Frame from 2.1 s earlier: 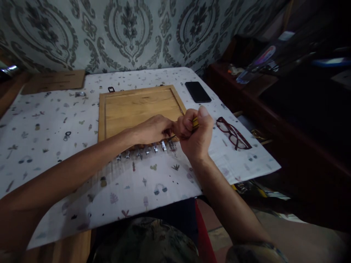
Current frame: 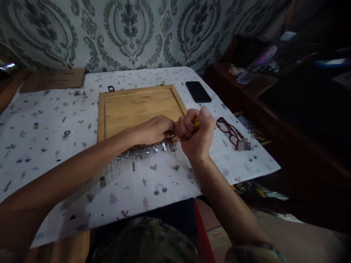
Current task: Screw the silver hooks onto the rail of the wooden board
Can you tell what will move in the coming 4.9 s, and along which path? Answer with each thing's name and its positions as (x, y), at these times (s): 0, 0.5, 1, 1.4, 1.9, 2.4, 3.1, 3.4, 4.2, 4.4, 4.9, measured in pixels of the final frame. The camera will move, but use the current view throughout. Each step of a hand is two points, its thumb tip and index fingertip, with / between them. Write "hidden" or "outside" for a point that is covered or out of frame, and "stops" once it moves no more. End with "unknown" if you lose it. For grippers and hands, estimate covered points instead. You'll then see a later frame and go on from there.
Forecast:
yellow and black screwdriver: (195, 123) (195, 124) (195, 124) (195, 125) (192, 124) (187, 122) (191, 122) stops
left hand: (167, 134)/(170, 140) (164, 134)/(171, 136) (165, 135)/(169, 140) (167, 135)/(169, 141) (133, 121)/(138, 125) (43, 96)/(49, 94) (68, 106)/(74, 107) (115, 113)/(116, 112) (166, 137)/(169, 141) (166, 137)/(169, 141) (167, 137)/(165, 142)
right hand: (211, 99)/(193, 131) (218, 99)/(195, 132) (222, 100)/(194, 132) (211, 99)/(192, 130) (199, 101)/(192, 132) (186, 104)/(187, 132) (199, 102)/(192, 132) stops

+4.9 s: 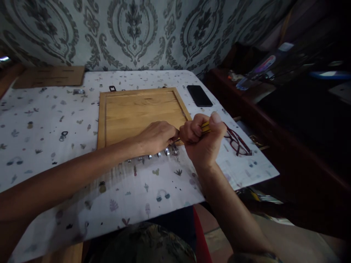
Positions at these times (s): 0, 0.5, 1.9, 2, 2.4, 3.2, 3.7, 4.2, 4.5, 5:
left hand: (170, 141)/(168, 146) (169, 141)/(170, 148) (172, 152)/(170, 148) (171, 152)/(169, 146) (166, 180)/(177, 162) (164, 180)/(175, 163) (166, 170)/(179, 158) (169, 168)/(175, 166) (164, 170)/(170, 170) (168, 171)/(166, 170)
right hand: (209, 107)/(201, 138) (217, 105)/(201, 137) (220, 106)/(202, 138) (222, 106)/(202, 138) (224, 105)/(202, 136) (232, 104)/(202, 137) (233, 104)/(204, 137) (229, 105)/(203, 136) (235, 104)/(203, 135) (238, 105)/(204, 137)

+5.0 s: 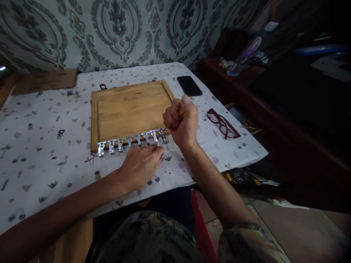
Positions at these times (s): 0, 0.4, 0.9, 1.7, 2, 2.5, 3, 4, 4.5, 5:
left hand: (158, 157)/(157, 157) (152, 158)/(160, 157) (156, 129)/(155, 132) (158, 132)/(156, 134) (160, 131)/(155, 131) (161, 129)/(153, 131) (149, 128)/(157, 134) (151, 131)/(157, 135) (155, 134)/(154, 138) (152, 132)/(151, 138)
right hand: (196, 83)/(182, 120) (190, 84)/(181, 119) (189, 83)/(180, 119) (190, 83)/(180, 120) (194, 83)/(180, 120) (195, 81)/(181, 120) (193, 83)/(181, 120) (189, 84)/(181, 120) (179, 87)/(178, 118) (163, 111)/(174, 124)

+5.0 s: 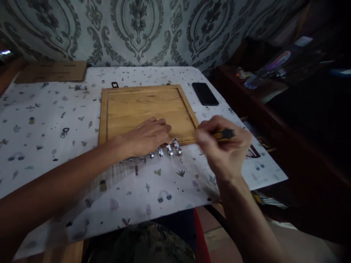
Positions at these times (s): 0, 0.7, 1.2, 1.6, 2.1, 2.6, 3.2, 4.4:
yellow and black screwdriver: (215, 136) (180, 148) (180, 149) (197, 146) (197, 146) (188, 152) (192, 153) (229, 148)
right hand: (193, 127)/(201, 142) (178, 148)/(172, 145) (181, 148)/(174, 147) (180, 142)/(181, 141) (184, 143)/(182, 145) (192, 151)/(172, 142) (188, 150)/(174, 144) (213, 131)/(202, 131)

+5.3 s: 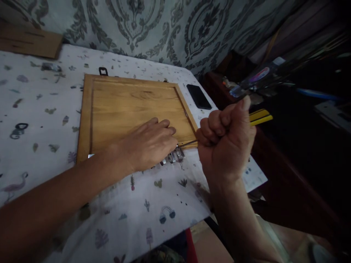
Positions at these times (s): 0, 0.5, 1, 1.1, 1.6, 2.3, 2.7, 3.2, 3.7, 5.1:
yellow and black screwdriver: (233, 126) (229, 127) (223, 127) (222, 124) (218, 129) (224, 129) (229, 136) (224, 136) (224, 135) (234, 130)
right hand: (244, 90)/(227, 127) (236, 95)/(220, 128) (277, 98)/(220, 116) (261, 100)/(217, 117) (227, 112)/(228, 124) (240, 123)/(232, 107) (235, 125)/(237, 122) (238, 123)/(233, 122) (227, 126)/(232, 122) (246, 117)/(242, 118)

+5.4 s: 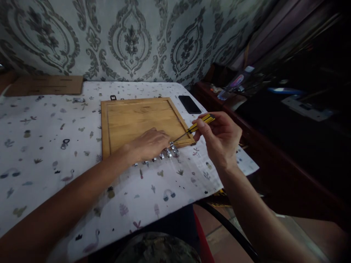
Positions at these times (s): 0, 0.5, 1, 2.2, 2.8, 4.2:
yellow and black screwdriver: (194, 128) (194, 127) (192, 128) (185, 128) stops
right hand: (195, 120)/(200, 121) (195, 122)/(199, 121) (193, 121)/(197, 120) (179, 127)/(189, 124) (177, 129)/(190, 125) (180, 128)/(194, 124)

